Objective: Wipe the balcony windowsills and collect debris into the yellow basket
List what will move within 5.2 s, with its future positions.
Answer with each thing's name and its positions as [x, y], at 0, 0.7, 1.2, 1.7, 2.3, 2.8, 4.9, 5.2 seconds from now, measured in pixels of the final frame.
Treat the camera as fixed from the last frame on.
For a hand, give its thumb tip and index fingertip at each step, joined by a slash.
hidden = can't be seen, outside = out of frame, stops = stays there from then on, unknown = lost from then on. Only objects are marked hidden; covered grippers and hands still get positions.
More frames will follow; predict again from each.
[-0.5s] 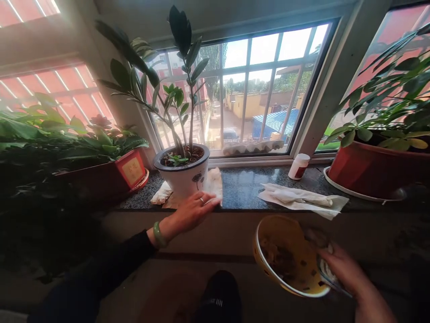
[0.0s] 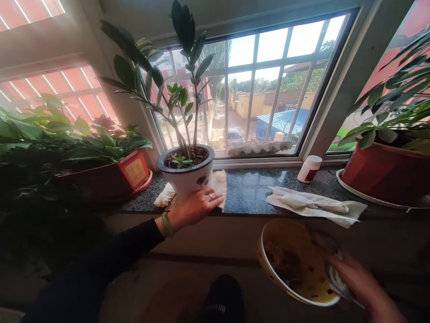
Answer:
yellow plastic basket: [300, 261] [298, 263] [297, 264] [306, 266] [315, 263] [316, 269] hidden hidden
gray wiping rag: [334, 265] [336, 268] [341, 276] [353, 277] [358, 274] [364, 281] hidden hidden
crumpled white paper towel: [316, 206] [316, 206] [316, 206] [355, 232] [334, 295] [317, 289] hidden hidden
small white bottle with red label: [310, 170] [310, 170] [310, 170] [310, 170] [310, 170] [310, 170] [145, 177] hidden
left hand: [212, 201]/[225, 199] [215, 199]/[222, 191] [310, 222]/[309, 196] [309, 207]/[318, 216] [304, 255]/[314, 241] [295, 266]/[287, 245] [153, 184]/[141, 168] unknown
right hand: [319, 245]/[311, 236] [322, 249]/[319, 238] [324, 253]/[321, 239] [338, 259]/[334, 244] [345, 261]/[343, 248] [351, 264]/[349, 251] unknown

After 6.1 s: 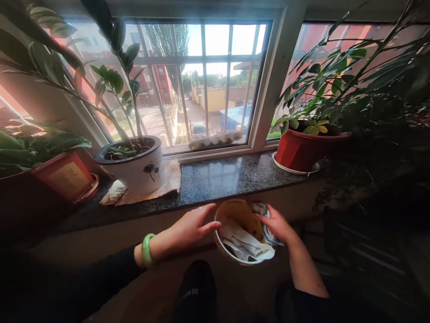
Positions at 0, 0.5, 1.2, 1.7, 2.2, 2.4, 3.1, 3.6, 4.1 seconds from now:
yellow plastic basket: [242, 230] [258, 226] [252, 234] [243, 239] [241, 226] stops
gray wiping rag: [267, 224] [281, 207] [277, 170] [262, 162] [256, 158] [238, 157] [228, 157] [219, 155] [215, 159]
crumpled white paper towel: [246, 245] [265, 239] [259, 243] [249, 245] [247, 227] stops
left hand: [217, 226]/[220, 211] [236, 218]/[237, 212] [222, 220]/[230, 212] [222, 233]/[230, 222] [218, 221]/[226, 208] [216, 220]/[225, 209] [217, 220]/[224, 212] [217, 222]/[226, 213] [216, 220]/[226, 209]
right hand: [257, 214]/[255, 207] [270, 206]/[268, 197] [272, 155]/[272, 149] [257, 152]/[264, 147] [251, 149]/[248, 146] [240, 154]/[236, 149] [232, 156]/[226, 151] [217, 154]/[207, 152] [213, 156]/[208, 155]

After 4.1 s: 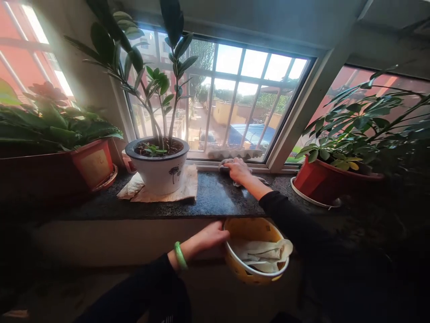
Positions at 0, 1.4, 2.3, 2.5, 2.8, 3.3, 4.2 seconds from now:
gray wiping rag: [232, 170] [267, 178] [258, 181] [247, 180] [245, 183] [242, 188] [237, 199]
right hand: [230, 168]/[224, 165] [261, 171]/[256, 166] [245, 175]/[239, 170] [242, 175]/[235, 172] [235, 178]/[230, 176] unknown

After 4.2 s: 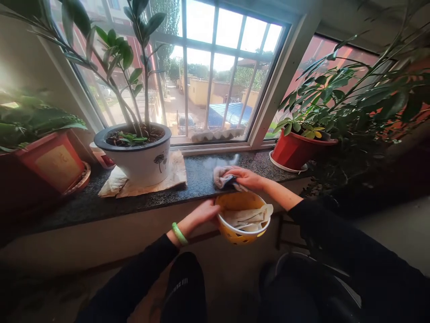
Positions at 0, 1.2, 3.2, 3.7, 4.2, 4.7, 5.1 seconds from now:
yellow plastic basket: [243, 217] [241, 217] [233, 223] [233, 222] [234, 221] [231, 225] [230, 221]
gray wiping rag: [226, 179] [213, 165] hidden [202, 172] [204, 183] [169, 187] [214, 163]
crumpled white paper towel: [249, 218] [246, 220] [238, 226] [240, 224] [240, 224] [235, 225] [237, 224]
left hand: [224, 211]/[229, 205] [220, 212]/[226, 206] [210, 217]/[217, 210] [210, 216]/[216, 209] stops
right hand: [232, 178]/[225, 179] [218, 170]/[210, 168] unknown

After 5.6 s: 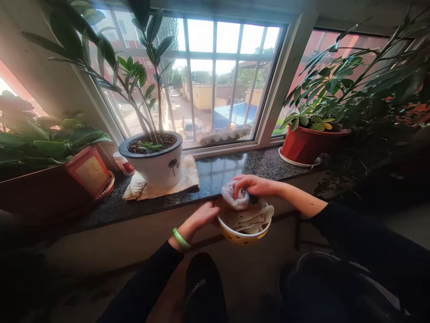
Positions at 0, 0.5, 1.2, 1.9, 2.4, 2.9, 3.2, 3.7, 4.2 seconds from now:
yellow plastic basket: [244, 223] [241, 218] [256, 210] [259, 209] [262, 213] [265, 222] [261, 217] [263, 215] hidden
gray wiping rag: [234, 195] [222, 188] [249, 175] [236, 165] [256, 156] [234, 186] [264, 156] [260, 159] [250, 176]
crumpled white paper towel: [254, 219] [251, 216] [265, 212] [265, 213] [267, 212] [267, 223] [266, 217] [267, 215] hidden
left hand: [223, 212]/[228, 208] [225, 209]/[226, 204] [245, 203]/[241, 197] [238, 205]/[242, 198] [237, 208]/[242, 202] [235, 212]/[238, 211] [235, 215]/[235, 209] [240, 216]/[235, 208] unknown
right hand: [244, 189]/[235, 196] [237, 187]/[221, 191] [258, 173]/[246, 172] [241, 168]/[235, 166] [260, 160]/[251, 158] [246, 185]/[235, 188] [268, 161]/[258, 160] [270, 163]/[258, 161] [262, 175]/[248, 175]

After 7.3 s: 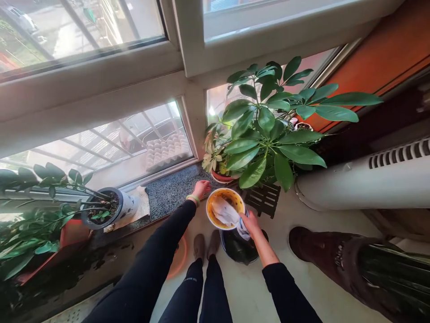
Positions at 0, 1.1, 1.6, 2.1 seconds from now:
yellow plastic basket: [225, 209] [218, 212] [211, 215] [208, 211]
gray wiping rag: [245, 227] [235, 229] [227, 232] [224, 232]
crumpled white paper towel: [225, 212] [220, 218] [212, 218] [209, 216]
red flowerpot with umbrella plant: [224, 170] hidden hidden [150, 189]
right hand: [239, 212]/[241, 212] [232, 216]/[234, 214] [224, 218]/[227, 216] [222, 215]/[225, 214]

